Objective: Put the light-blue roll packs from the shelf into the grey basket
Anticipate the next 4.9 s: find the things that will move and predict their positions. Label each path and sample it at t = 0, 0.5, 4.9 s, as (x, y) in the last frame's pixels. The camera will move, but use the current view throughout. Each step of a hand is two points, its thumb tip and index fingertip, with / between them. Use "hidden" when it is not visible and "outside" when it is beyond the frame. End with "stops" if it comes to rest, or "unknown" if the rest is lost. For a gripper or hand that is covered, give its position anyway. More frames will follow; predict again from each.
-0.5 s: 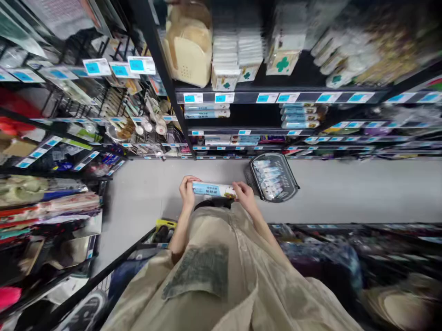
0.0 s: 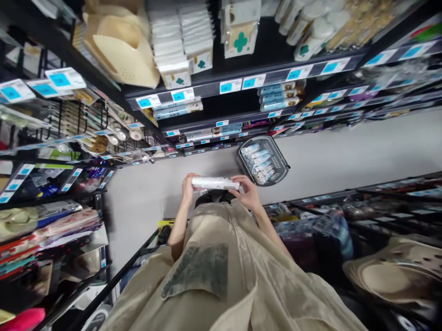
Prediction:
short light-blue roll pack: (215, 184) (266, 157) hidden
left hand: (192, 174)/(197, 177) (254, 148)/(252, 144) (265, 83)/(266, 86)
right hand: (229, 189)/(233, 184) (291, 158)/(278, 161) (267, 167)/(260, 171)

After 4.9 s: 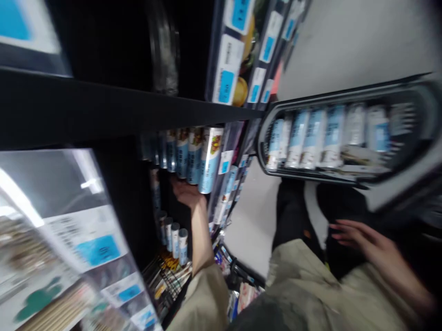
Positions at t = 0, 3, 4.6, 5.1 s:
left hand: (171, 181)/(178, 170) outside/(261, 326) unknown

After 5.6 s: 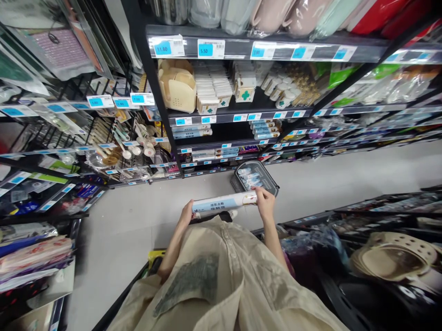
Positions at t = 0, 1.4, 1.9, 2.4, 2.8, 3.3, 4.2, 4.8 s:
long light-blue roll pack: (225, 202) (220, 200) (216, 200) (219, 200) (219, 200) (220, 198) (220, 194) (229, 182)
right hand: (257, 188)/(250, 191) (245, 186)/(245, 183) (241, 190)/(237, 192) (246, 190)/(243, 191) (247, 189)/(243, 195) (250, 190)/(245, 192) (249, 188)/(248, 189) (263, 178)/(263, 175)

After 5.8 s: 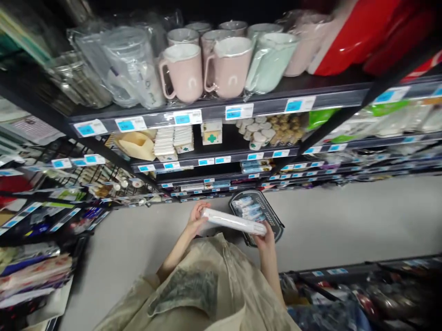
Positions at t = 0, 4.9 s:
left hand: (208, 216)/(205, 206) (234, 211)/(233, 211)
right hand: (263, 220)/(261, 223) (279, 245)/(276, 241)

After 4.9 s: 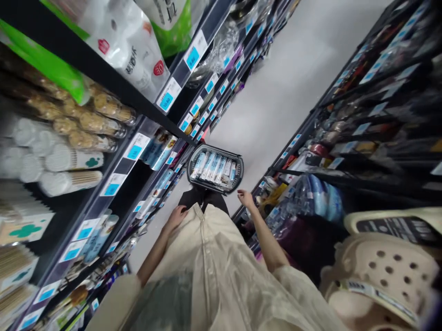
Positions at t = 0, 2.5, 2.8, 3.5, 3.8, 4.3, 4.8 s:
flat toothpick pack with green clover: hidden (183, 215) (190, 225) (67, 269) (8, 311) outside outside
second flat toothpick pack with green clover: hidden hidden (200, 229) (225, 207) (226, 201) (238, 215) (257, 240)
left hand: (186, 211)/(187, 209) (181, 229)/(175, 202) (187, 241)/(183, 207) (42, 295)/(53, 258) outside (1, 320)/(15, 328) outside
right hand: (240, 194)/(237, 191) (188, 216)/(192, 200) (199, 226)/(200, 209) (225, 212)/(229, 194) (226, 206)/(232, 194) unknown

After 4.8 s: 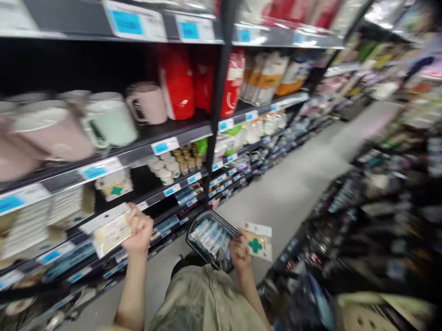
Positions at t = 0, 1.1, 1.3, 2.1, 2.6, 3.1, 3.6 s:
flat toothpick pack with green clover: (110, 231) (215, 245) (217, 243) (201, 236) (205, 239) (210, 242) (221, 242)
second flat toothpick pack with green clover: (256, 242) hidden hidden (226, 239) (207, 241) (183, 232) (120, 188)
left hand: (132, 211)/(128, 206) (216, 245)/(214, 235) (217, 240)/(216, 232) (198, 227)/(198, 226) (206, 236)/(204, 229) (180, 229)/(180, 224) (122, 191)/(116, 192)
right hand: (244, 232)/(242, 247) (223, 235)/(222, 239) unknown

